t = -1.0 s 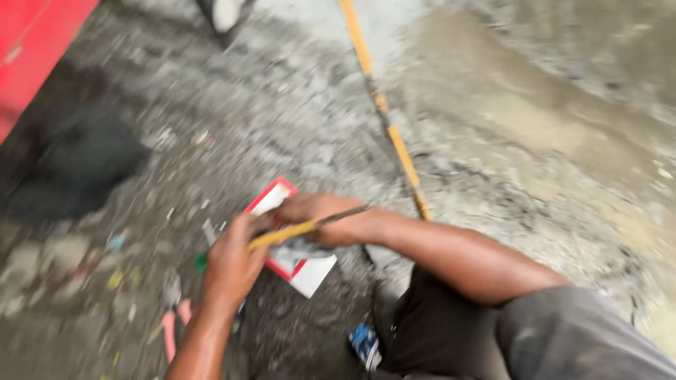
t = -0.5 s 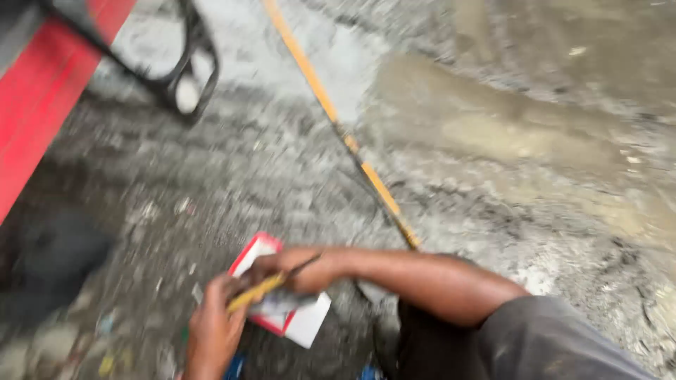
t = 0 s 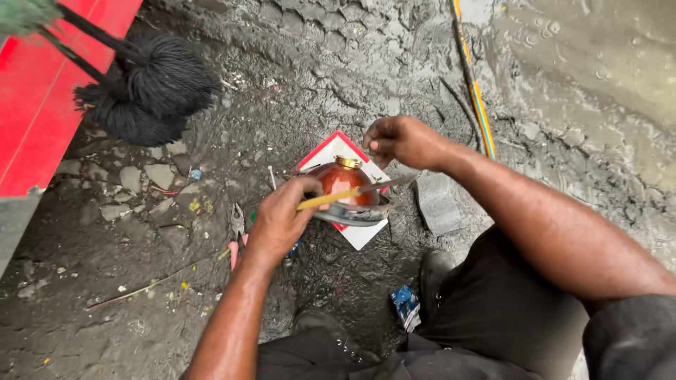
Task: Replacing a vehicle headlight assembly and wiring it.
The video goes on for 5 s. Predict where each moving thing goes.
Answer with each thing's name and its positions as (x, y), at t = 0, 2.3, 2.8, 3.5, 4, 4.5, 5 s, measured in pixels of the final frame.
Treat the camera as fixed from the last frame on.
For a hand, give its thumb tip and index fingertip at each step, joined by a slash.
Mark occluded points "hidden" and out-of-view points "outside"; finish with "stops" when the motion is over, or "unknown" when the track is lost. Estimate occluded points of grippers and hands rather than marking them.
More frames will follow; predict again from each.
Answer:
round headlight assembly with reddish back: (343, 193) (333, 158) (342, 174) (355, 196) (361, 196) (359, 192) (344, 187)
yellow-handled screwdriver: (352, 193) hidden hidden (366, 186) (381, 182) (383, 179) (409, 168)
right hand: (370, 145)/(368, 148) (347, 180)/(344, 176) (345, 171)/(346, 173) (358, 190)/(342, 175) (359, 181)/(355, 179) (357, 179)/(339, 163) (355, 162)/(349, 157)

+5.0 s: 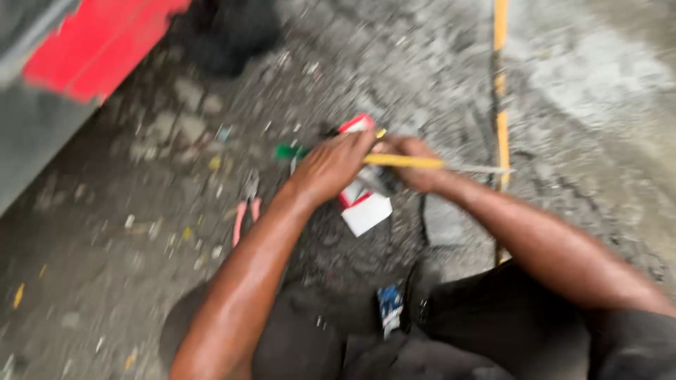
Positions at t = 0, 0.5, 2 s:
round headlight assembly with reddish back: (364, 171) (343, 156) (142, 163)
yellow-handled screwdriver: (431, 164) (389, 137) (154, 134)
red and white cardboard box: (359, 182) (359, 182) (218, 160)
left hand: (367, 152)/(371, 136) (323, 140)/(330, 137) (165, 168)/(150, 172)
right hand: (379, 151)/(375, 147) (396, 139)/(411, 125) (351, 178)/(351, 160)

